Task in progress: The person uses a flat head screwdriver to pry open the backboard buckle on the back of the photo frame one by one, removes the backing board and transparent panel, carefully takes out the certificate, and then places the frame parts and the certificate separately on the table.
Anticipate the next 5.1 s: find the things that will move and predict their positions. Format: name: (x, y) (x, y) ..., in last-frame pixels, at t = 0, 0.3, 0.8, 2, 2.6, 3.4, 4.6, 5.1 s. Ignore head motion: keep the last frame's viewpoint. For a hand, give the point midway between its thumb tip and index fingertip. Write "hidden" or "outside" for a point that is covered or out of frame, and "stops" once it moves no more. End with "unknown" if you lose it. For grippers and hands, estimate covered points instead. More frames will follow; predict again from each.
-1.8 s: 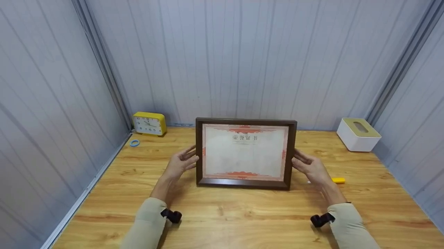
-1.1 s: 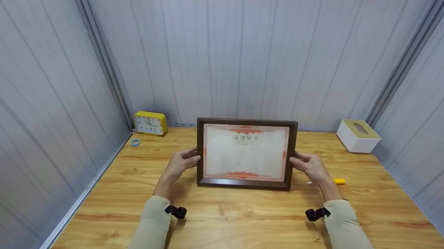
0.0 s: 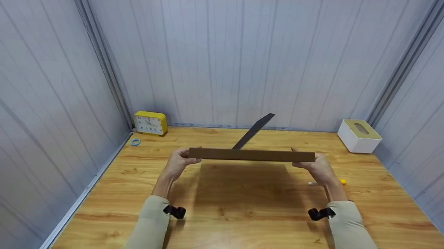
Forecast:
brown wooden photo frame: (251, 154) (250, 156) (250, 162) (247, 183) stops
yellow-handled flat head screwdriver: (342, 182) (342, 182) (342, 182) (342, 182) (342, 182) (342, 182) (342, 182) (331, 182)
left hand: (198, 155) (199, 153) (203, 155) (205, 174) stops
right hand: (290, 157) (293, 151) (292, 154) (284, 178) (284, 181) (284, 180) (321, 175) (328, 183)

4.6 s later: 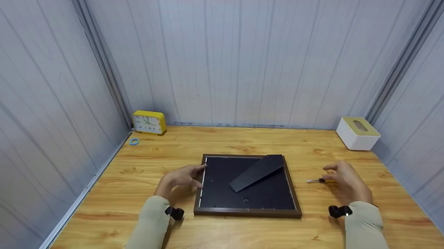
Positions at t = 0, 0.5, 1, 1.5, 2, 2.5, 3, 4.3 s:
yellow-handled flat head screwdriver: (323, 181) (326, 180) (306, 167) (266, 179) (246, 183) (227, 192) (220, 195) (205, 181)
left hand: (202, 174) (203, 174) (203, 183) unknown
right hand: (319, 173) (326, 180) (305, 170) (266, 178) (245, 182) (229, 191) (222, 195) (203, 186)

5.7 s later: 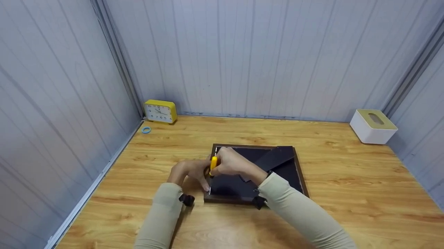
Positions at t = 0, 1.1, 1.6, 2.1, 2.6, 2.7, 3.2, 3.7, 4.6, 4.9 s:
yellow-handled flat head screwdriver: (213, 166) (206, 165) (209, 164) (231, 182) (250, 158) (250, 156) (235, 150) stops
left hand: (214, 177) (210, 181) (213, 179) (213, 172) (213, 172) (214, 172) (213, 168) (214, 167) unknown
right hand: (213, 173) (208, 170) (212, 170) (233, 182) (250, 160) (250, 158) (235, 151) stops

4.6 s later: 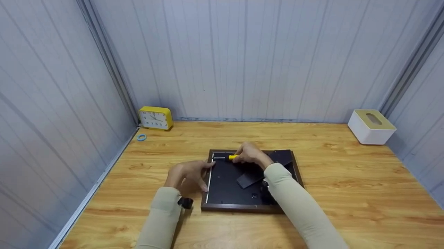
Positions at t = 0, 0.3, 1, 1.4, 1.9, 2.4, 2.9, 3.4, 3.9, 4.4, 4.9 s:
yellow-handled flat head screwdriver: (232, 157) (231, 157) (230, 157) (230, 154) (226, 147) (215, 141) (206, 141) (208, 142) (229, 147) (244, 158) (297, 157)
right hand: (231, 159) (230, 159) (230, 158) (229, 156) (223, 150) (210, 145) (203, 146) (206, 146) (226, 150) (243, 161) (287, 161)

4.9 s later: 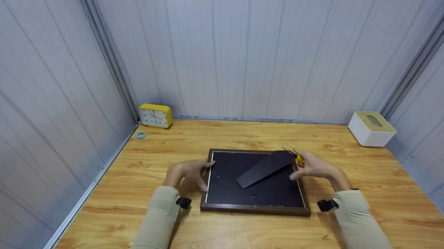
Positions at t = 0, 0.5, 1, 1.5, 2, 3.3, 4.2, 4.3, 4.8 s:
yellow-handled flat head screwdriver: (298, 158) (303, 174) (308, 175) (312, 173) (300, 179) (292, 176) (294, 174) (294, 173) (287, 170)
left hand: (210, 175) (210, 174) (208, 169) (207, 177) (204, 163) (222, 174) (227, 178) stops
right hand: (287, 162) (296, 180) (298, 179) (302, 173) (293, 186) (289, 182) (290, 180) (290, 180) (285, 170)

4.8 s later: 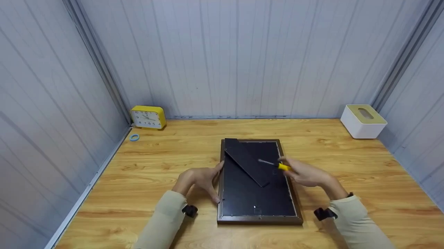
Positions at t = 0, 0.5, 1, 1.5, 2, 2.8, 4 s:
yellow-handled flat head screwdriver: (280, 166) (255, 181) (247, 190) (249, 194) (247, 196) (240, 188) (227, 181)
right hand: (278, 166) (253, 182) (249, 189) (251, 197) (250, 198) (239, 189) (225, 186)

